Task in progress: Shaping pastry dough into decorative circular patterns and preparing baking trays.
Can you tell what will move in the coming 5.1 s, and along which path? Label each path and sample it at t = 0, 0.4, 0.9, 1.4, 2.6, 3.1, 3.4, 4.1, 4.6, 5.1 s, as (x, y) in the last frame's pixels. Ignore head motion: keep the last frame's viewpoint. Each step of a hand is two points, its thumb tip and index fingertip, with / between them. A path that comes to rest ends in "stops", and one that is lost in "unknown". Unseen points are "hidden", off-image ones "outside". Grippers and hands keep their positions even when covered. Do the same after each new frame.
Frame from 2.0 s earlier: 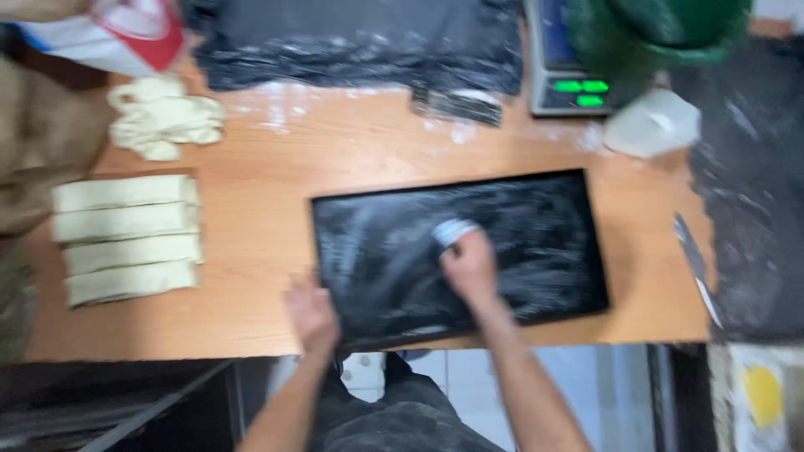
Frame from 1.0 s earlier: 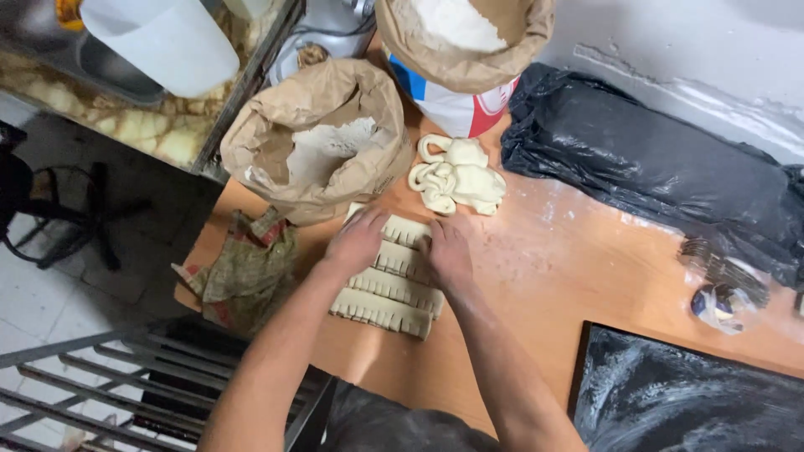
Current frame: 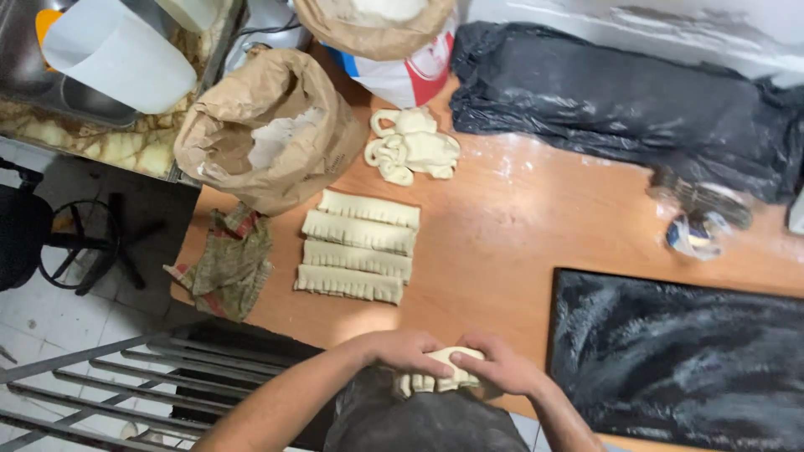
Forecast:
notched dough strip: (442, 369) (494, 410) (477, 377) (446, 363) (451, 327) (453, 333) (458, 331) (451, 334) (449, 329) (451, 326)
left hand: (448, 372)/(443, 373) (432, 404)/(404, 383) (389, 369)/(376, 353) (340, 355)/(345, 346) (461, 298)/(458, 296) (469, 309)/(463, 303) (464, 306)/(460, 304) (460, 300)/(459, 300) (464, 304)/(465, 302) (447, 300)/(449, 281)
right hand: (455, 360)/(458, 362) (533, 425)/(548, 423) (557, 403)/(547, 381) (551, 406)/(541, 384) (474, 304)/(474, 294) (478, 313)/(476, 308) (493, 310)/(493, 301) (471, 318)/(475, 313) (469, 315)/(472, 308) (470, 322)/(474, 314)

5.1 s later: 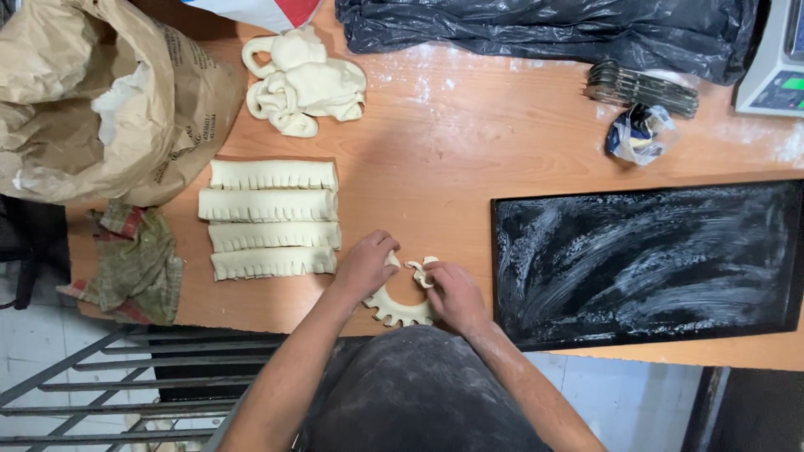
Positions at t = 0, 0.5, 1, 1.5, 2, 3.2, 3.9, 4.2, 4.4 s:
notched dough strip: (403, 308) (413, 310) (412, 304) (411, 289) (450, 276) (737, 181) (756, 177) (761, 171) (762, 205)
left hand: (399, 270)/(398, 247) (421, 267)/(422, 254) (406, 258)/(423, 237) (416, 273)/(416, 254) (443, 271)/(443, 261) (738, 166)/(729, 157) (754, 177)/(741, 151) (720, 188)/(716, 152) (657, 233)/(663, 208)
right hand: (428, 287)/(430, 278) (431, 284)/(431, 274) (419, 265)/(425, 257) (433, 288)/(448, 270) (472, 290)/(465, 275) (784, 201)/(777, 178) (791, 196)/outside (763, 209)/(799, 186) (724, 215)/(752, 190)

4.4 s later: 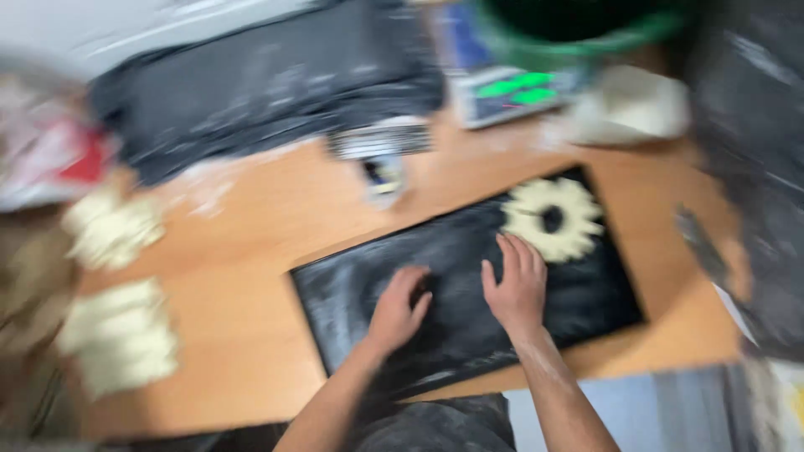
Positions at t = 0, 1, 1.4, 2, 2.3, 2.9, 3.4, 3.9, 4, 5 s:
notched dough strip: (116, 329) (109, 317) (141, 406) (223, 368) (223, 385) (238, 391) (244, 378) (238, 377) stops
left hand: (424, 296)/(423, 271) (72, 347)/(84, 330) (91, 431)/(126, 415) (127, 420)/(124, 403) (103, 430)/(115, 412) (194, 338)/(202, 342) (226, 331)/(237, 317) (227, 324)/(228, 321) (226, 321)/(225, 318) (222, 332)/(223, 317)
right hand: (481, 266)/(495, 239) (96, 342)/(101, 324) (93, 419)/(126, 408) (285, 389)/(289, 369) (305, 380)/(295, 363) (250, 339)/(252, 326) (242, 332)/(253, 318) (238, 337)/(249, 325) (232, 343)/(241, 330) (236, 350)/(231, 339)

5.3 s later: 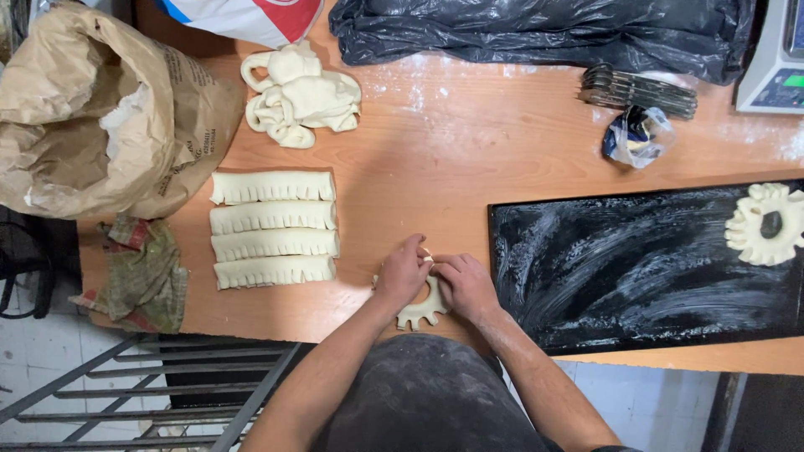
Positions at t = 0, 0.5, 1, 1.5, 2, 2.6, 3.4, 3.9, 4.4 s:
notched dough strip: (417, 306) (425, 303) (417, 293) (467, 304) (602, 310) (721, 254) (732, 271) (718, 285) (718, 285)
left hand: (428, 261)/(421, 238) (425, 266)/(424, 264) (423, 257)/(434, 244) (454, 309)/(453, 292) (582, 294)/(585, 267) (713, 265)/(697, 228) (646, 290)/(638, 249) (274, 251)/(273, 238) (248, 268)/(243, 242)
right hand: (441, 281)/(436, 267) (437, 260)/(437, 251) (447, 277)/(454, 251) (482, 323)/(475, 300) (639, 334)/(624, 291) (745, 268)/(739, 236) (712, 290)/(719, 280) (380, 268)/(380, 259) (294, 270)/(296, 243)

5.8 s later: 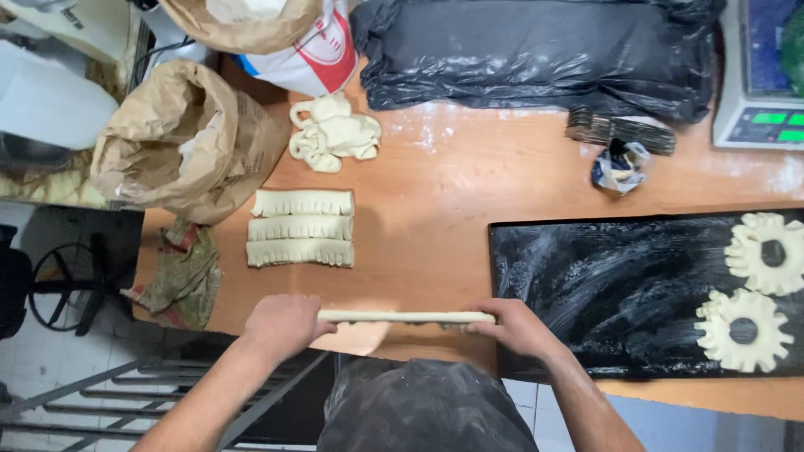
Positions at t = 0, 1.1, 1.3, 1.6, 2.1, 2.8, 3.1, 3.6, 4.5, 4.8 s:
notched dough strip: (406, 318) (390, 298) (394, 294) (395, 296) (397, 293) (392, 296) (395, 295) (398, 293) (410, 284) (429, 281)
left hand: (333, 334)/(310, 321) (350, 254)/(351, 252) (378, 241)/(378, 242) (373, 237)/(379, 237) (406, 235)/(410, 233) (389, 244)/(386, 231) (407, 241)/(403, 222) (392, 253)/(400, 240) (411, 258)/(416, 242) (415, 268)/(423, 251)
right hand: (468, 337)/(465, 324) (443, 274)/(441, 261) (424, 248)/(422, 238) (420, 246)/(436, 239) (409, 242)/(418, 238) (411, 255)/(420, 249) (414, 256)/(414, 244) (409, 246)/(409, 238) (425, 275)/(442, 254) (440, 284)/(444, 270)

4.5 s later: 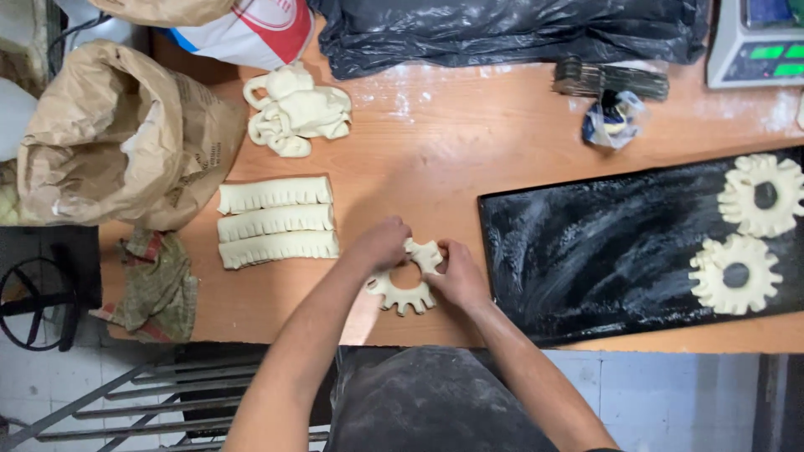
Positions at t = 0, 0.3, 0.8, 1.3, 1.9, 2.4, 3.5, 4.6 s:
notched dough strip: (406, 279) (426, 275) (553, 264) (651, 188) (683, 192) (689, 206) stops
notched dough strip: (275, 193) (275, 193) (275, 193) (275, 193) (275, 193) (275, 193) (294, 176) (416, 292)
left hand: (404, 254)/(406, 236) (412, 272)/(417, 250) (538, 256)/(540, 237) (659, 180)/(645, 164) (677, 192)/(662, 156) (636, 195)/(616, 184) (269, 175)/(279, 166) (329, 310)/(328, 291)
right hand: (423, 275)/(437, 248) (440, 283)/(441, 265) (606, 280)/(592, 250) (706, 188)/(700, 161) (769, 206)/(791, 174) (663, 233)/(663, 205) (286, 174)/(300, 161) (501, 306)/(502, 287)

